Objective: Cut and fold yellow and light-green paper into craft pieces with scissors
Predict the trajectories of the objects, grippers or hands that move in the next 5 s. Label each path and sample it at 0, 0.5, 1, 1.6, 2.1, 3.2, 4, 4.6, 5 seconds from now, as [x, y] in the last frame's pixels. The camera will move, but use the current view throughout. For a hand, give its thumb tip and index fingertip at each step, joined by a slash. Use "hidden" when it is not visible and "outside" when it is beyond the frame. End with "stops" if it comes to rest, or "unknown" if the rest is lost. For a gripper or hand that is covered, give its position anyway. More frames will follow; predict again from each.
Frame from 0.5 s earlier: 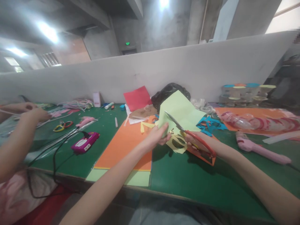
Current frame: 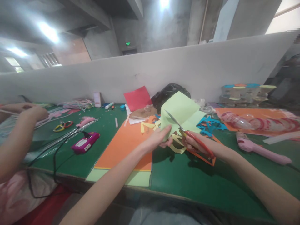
scissors with red and yellow handles: [184, 133] [184, 133] [184, 132] [186, 130] [192, 129] [199, 122] [209, 116] [207, 119] [207, 118]
light-green paper sheet: [175, 113] [175, 115] [176, 116] [170, 125] [172, 124] hidden [177, 119] stops
light-green paper piece: hidden hidden hidden hidden [197, 138] [197, 138] [200, 136] [202, 140] [202, 140]
left hand: [172, 124]/[170, 139] [174, 127]/[171, 140] [174, 128]/[171, 141] [177, 128]/[176, 141] [180, 138]/[169, 124] unknown
right hand: [180, 141]/[187, 144] [180, 138]/[186, 144] [181, 138]/[187, 144] [183, 130]/[188, 145] [192, 132]/[198, 133] [199, 125]/[206, 125] [207, 119]/[215, 120] [206, 122]/[213, 121] [206, 122]/[213, 121]

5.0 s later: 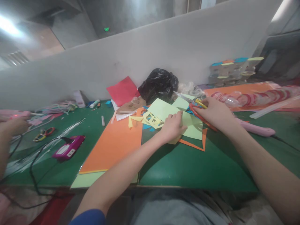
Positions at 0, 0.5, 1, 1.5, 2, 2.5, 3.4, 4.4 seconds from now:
scissors with red and yellow handles: [194, 103] [194, 103] [194, 104] [195, 102] [189, 112] [190, 121] [194, 122] [194, 122]
light-green paper piece: [191, 126] [191, 127] [190, 126] [186, 123] [168, 122] [173, 112] [176, 112] [176, 112]
left hand: [186, 127]/[183, 114] [186, 127]/[184, 115] [181, 124]/[187, 114] [176, 122]/[180, 109] [159, 118]/[163, 108] [163, 112]/[166, 98] [162, 103]/[164, 102] [160, 105]/[160, 104]
right hand: [193, 107]/[200, 105] [193, 108]/[200, 106] [194, 108]/[200, 108] [195, 107]/[200, 105] [190, 116]/[195, 112] [184, 104]/[179, 114] unknown

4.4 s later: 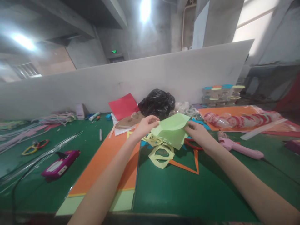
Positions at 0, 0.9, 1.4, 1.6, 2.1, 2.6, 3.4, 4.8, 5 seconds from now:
light-green paper piece: [173, 130] [174, 129] [174, 130] [174, 130] [175, 126] [175, 131] [180, 130] [180, 132] [179, 133]
left hand: [159, 123]/[159, 122] [155, 122]/[157, 121] [164, 124]/[162, 124] [164, 123]/[162, 123] [160, 119]/[158, 120] [163, 123]/[164, 123] [183, 132]/[172, 124] [172, 131]/[165, 119] [172, 131]/[166, 122]
right hand: [183, 127]/[182, 129] [186, 126]/[184, 128] [185, 126]/[184, 129] [186, 126]/[184, 128] [189, 123]/[191, 126] [184, 126]/[183, 128] [185, 121]/[187, 122] [183, 125]/[184, 124] [181, 126]/[179, 129]

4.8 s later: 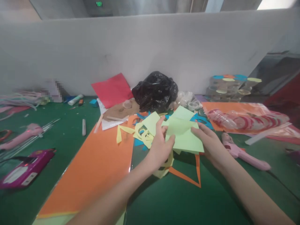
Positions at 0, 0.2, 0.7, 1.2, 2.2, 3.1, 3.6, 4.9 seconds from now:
light-green paper sheet: [154, 123] [154, 123] [154, 123] [154, 123] [154, 123] [154, 123] [154, 123] [165, 130]
light-green paper piece: [184, 136] [182, 136] [184, 139] [176, 136] [99, 141] [136, 113] [105, 140] [109, 137]
left hand: [175, 135]/[166, 117] [175, 134]/[166, 120] [172, 131]/[174, 138] [167, 129]/[165, 139] [91, 139]/[89, 147] [127, 112]/[129, 116] [98, 136]/[95, 142] [150, 124]/[147, 116]
right hand: [189, 128]/[188, 125] [185, 128]/[181, 128] [184, 133]/[181, 133] [177, 131]/[173, 132] [183, 134]/[183, 135] [183, 139]/[180, 138] [178, 143]/[174, 143] [184, 137]/[188, 133]

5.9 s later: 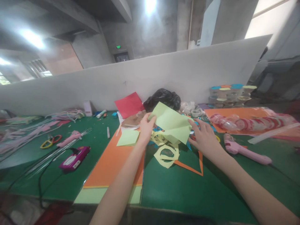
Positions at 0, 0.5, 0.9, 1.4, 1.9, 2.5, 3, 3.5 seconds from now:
light-green paper sheet: [171, 123] [170, 122] [174, 123] [179, 123] [181, 118] [181, 121] [182, 119] [178, 118]
left hand: [156, 116]/[155, 114] [156, 115]/[153, 113] [173, 122]/[169, 118] [179, 127]/[176, 123] [172, 122]/[172, 125] [168, 121]/[168, 128] [170, 123]/[172, 127] [166, 119]/[165, 125]
right hand: [190, 135]/[190, 122] [188, 135]/[182, 132] [186, 133]/[182, 133] [183, 133]/[179, 133] [184, 130]/[190, 136] [179, 133]/[183, 138] [192, 128]/[191, 133] [200, 139]/[202, 138]

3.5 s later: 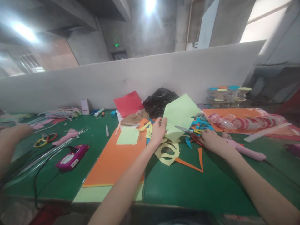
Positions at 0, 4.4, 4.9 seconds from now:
left hand: [166, 118]/[165, 123] [176, 121]/[174, 124] [179, 124]/[176, 128]

